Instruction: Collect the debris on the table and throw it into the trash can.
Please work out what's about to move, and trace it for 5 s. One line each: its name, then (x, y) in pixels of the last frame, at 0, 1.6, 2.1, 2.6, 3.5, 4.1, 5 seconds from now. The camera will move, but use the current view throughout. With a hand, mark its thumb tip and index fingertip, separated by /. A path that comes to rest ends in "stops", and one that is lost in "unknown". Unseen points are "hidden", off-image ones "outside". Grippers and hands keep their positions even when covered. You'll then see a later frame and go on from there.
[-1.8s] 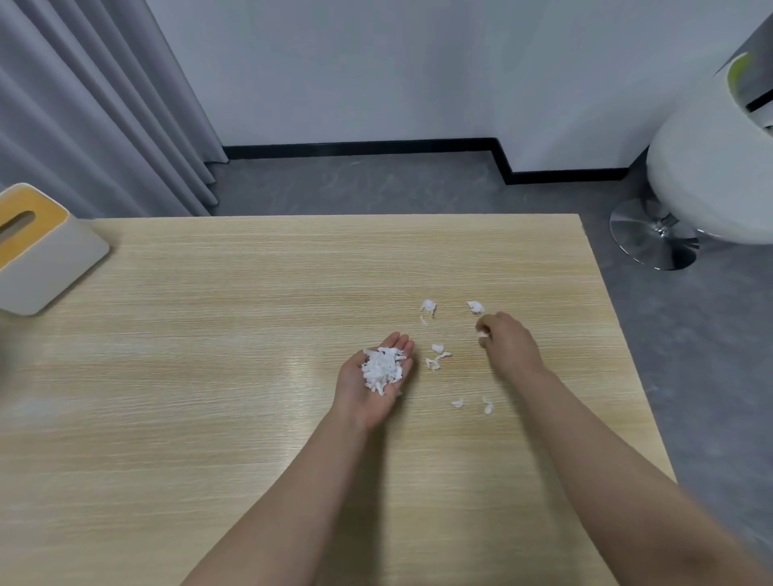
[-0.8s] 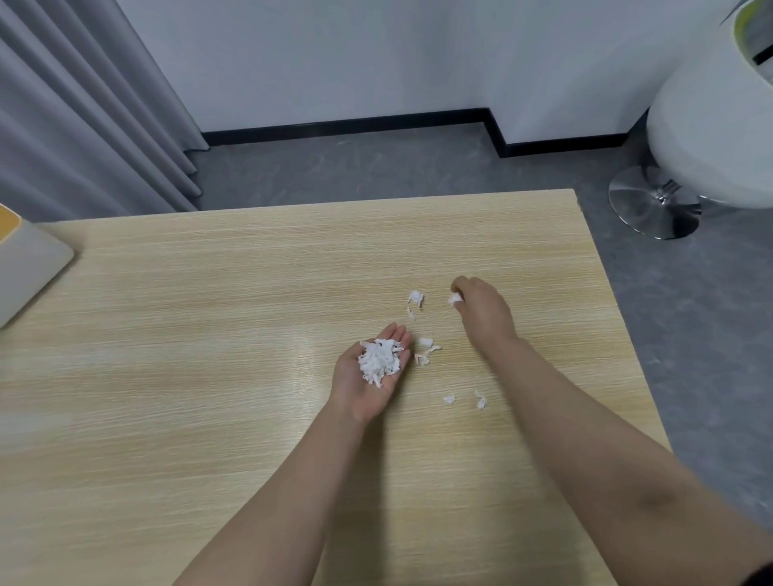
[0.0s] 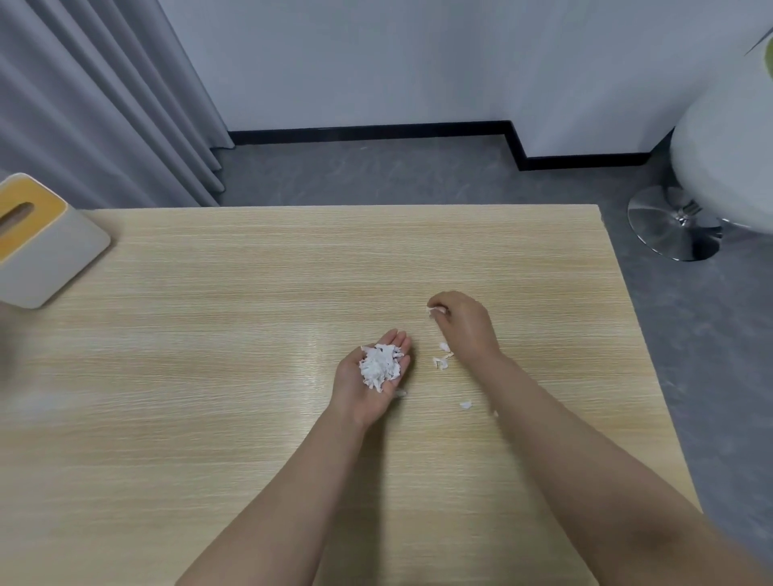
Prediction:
bunch of white paper scraps: (380, 365) (383, 399) (366, 410) (349, 423) (335, 448) (341, 457) (343, 457)
left hand: (374, 350)/(400, 340) (376, 382)/(405, 368) unknown
right hand: (436, 306)/(430, 301) (455, 364)/(449, 344) (437, 360)/(442, 338) (437, 349)/(434, 349) (342, 499)/(316, 485) (450, 431)/(452, 409) (473, 399)/(469, 393)

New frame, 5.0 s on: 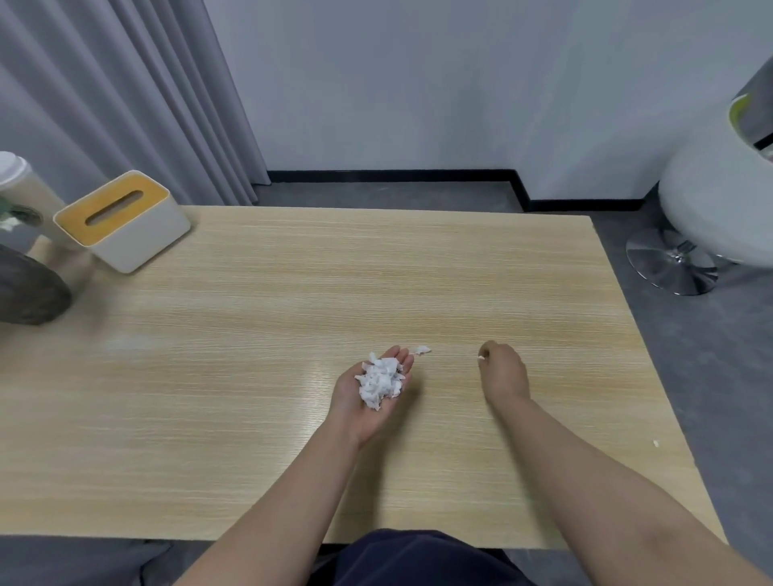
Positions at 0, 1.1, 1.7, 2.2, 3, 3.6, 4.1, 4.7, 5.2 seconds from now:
bunch of white paper scraps: (380, 381) (362, 373) (385, 373) (428, 370) (545, 390) (579, 404) (624, 419) (652, 475) outside
left hand: (374, 368)/(397, 356) (357, 346)/(380, 321) (396, 356)/(417, 345) (438, 354)/(445, 352) (558, 380)/(583, 373) (602, 396)/(631, 393) (650, 408)/(676, 407) (672, 466)/(718, 482) outside
right hand: (487, 357)/(483, 355) (409, 333)/(408, 331) (390, 376)/(375, 369) (453, 357)/(437, 344) (658, 440)/(661, 427) (663, 423)/(657, 421) (689, 428)/(681, 413) (763, 536)/(769, 508) outside

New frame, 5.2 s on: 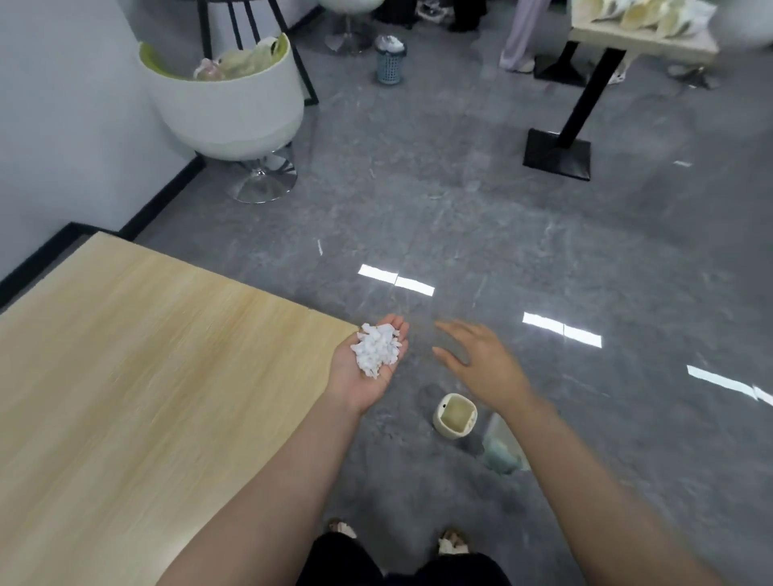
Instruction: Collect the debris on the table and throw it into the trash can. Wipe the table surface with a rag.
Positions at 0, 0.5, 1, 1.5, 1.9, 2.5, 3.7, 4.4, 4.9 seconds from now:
bunch of white paper scraps: (376, 348) (471, 358) (455, 371) (448, 401) (448, 395) (456, 420) stops
green woven rag: (499, 458) (499, 458) (499, 458) (499, 458) (499, 458) (499, 458) (501, 461) (494, 434) (503, 406)
left hand: (373, 331)/(400, 320) (477, 342)/(506, 337) (459, 359)/(480, 358) (450, 393)/(464, 393) (449, 391)/(458, 389) (451, 390)/(462, 393) (500, 447)/(493, 438) (487, 414)/(487, 413) (502, 386)/(501, 387)
right hand: (435, 347)/(436, 320) (555, 368)/(557, 343) (520, 402)/(526, 385) (484, 418)/(489, 405) (472, 411)/(475, 401) (467, 417)/(468, 406) (509, 453)/(518, 447) (506, 432)/(510, 421) (510, 406)/(518, 398)

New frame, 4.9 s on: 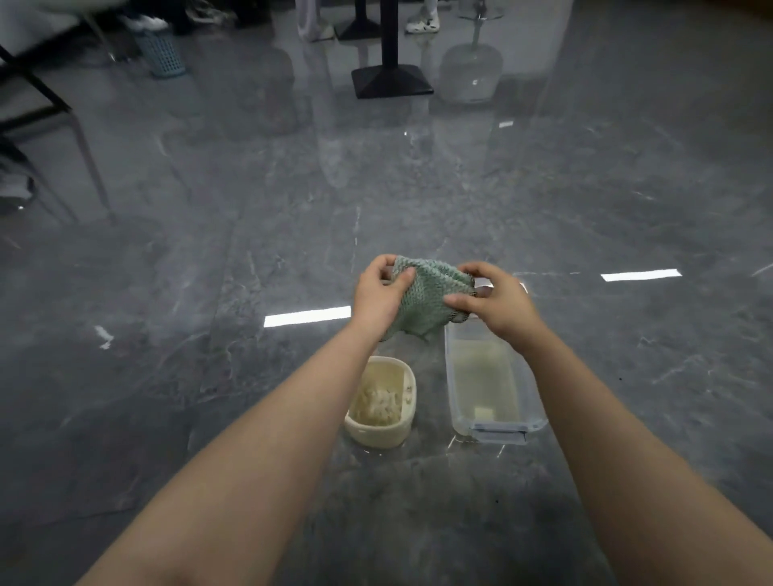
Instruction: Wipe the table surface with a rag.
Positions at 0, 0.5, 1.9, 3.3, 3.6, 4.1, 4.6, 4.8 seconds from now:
left hand: (411, 269)/(409, 268) outside unknown
right hand: (446, 299)/(454, 275) outside unknown

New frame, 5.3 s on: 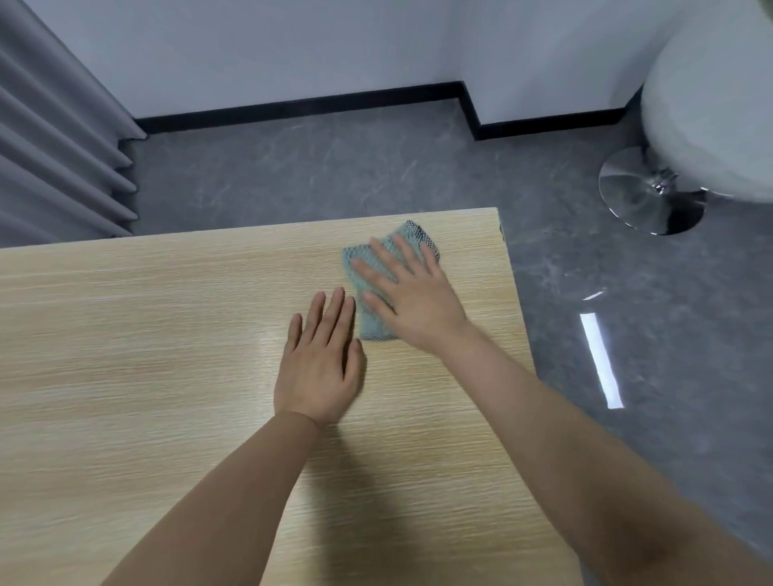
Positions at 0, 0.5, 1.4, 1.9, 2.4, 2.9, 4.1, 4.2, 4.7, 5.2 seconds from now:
green woven rag: (393, 280) (419, 292) (432, 328) (417, 363) (480, 308) (486, 327) (429, 468) (427, 481) (478, 431) (510, 414)
left hand: (354, 338)/(348, 291) (353, 339)/(347, 292) (352, 339)/(348, 292) (353, 340)/(347, 293) (352, 340)/(349, 296) (351, 338)/(348, 295) (342, 433)/(339, 382) (342, 461)/(339, 402) (345, 472)/(343, 407) (345, 469)/(342, 407)
right hand: (365, 291)/(357, 255) (380, 302)/(390, 256) (400, 343)/(400, 292) (379, 378)/(385, 328) (448, 304)/(475, 266) (451, 326)/(470, 284) (384, 476)/(403, 413) (384, 493)/(396, 429) (433, 431)/(461, 376) (478, 409)/(504, 364)

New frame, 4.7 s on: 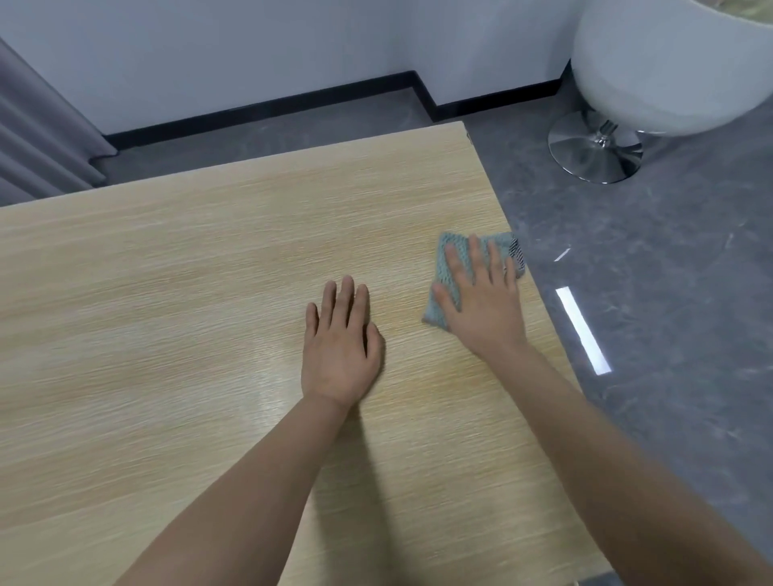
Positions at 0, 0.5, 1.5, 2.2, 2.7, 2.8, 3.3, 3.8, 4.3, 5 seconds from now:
green woven rag: (475, 280) (498, 269) (457, 382) (476, 413) (530, 383) (501, 419) (549, 426) (573, 451) (570, 504) (599, 505)
left hand: (371, 322)/(360, 281) (369, 322)/(359, 281) (368, 322)/(359, 283) (375, 358)/(365, 316) (389, 425)/(376, 367) (389, 434)/(374, 376) (387, 451)/(372, 389) (389, 498)/(372, 439) (384, 521)/(371, 464) (381, 542)/(369, 486)
right hand: (438, 284)/(454, 244) (472, 267)/(487, 233) (424, 404)/(422, 349) (437, 426)/(447, 373) (492, 383)/(513, 338) (458, 429)/(472, 374) (508, 429)/(525, 375) (540, 456)/(545, 394) (540, 521)/(529, 449) (577, 516)/(579, 444)

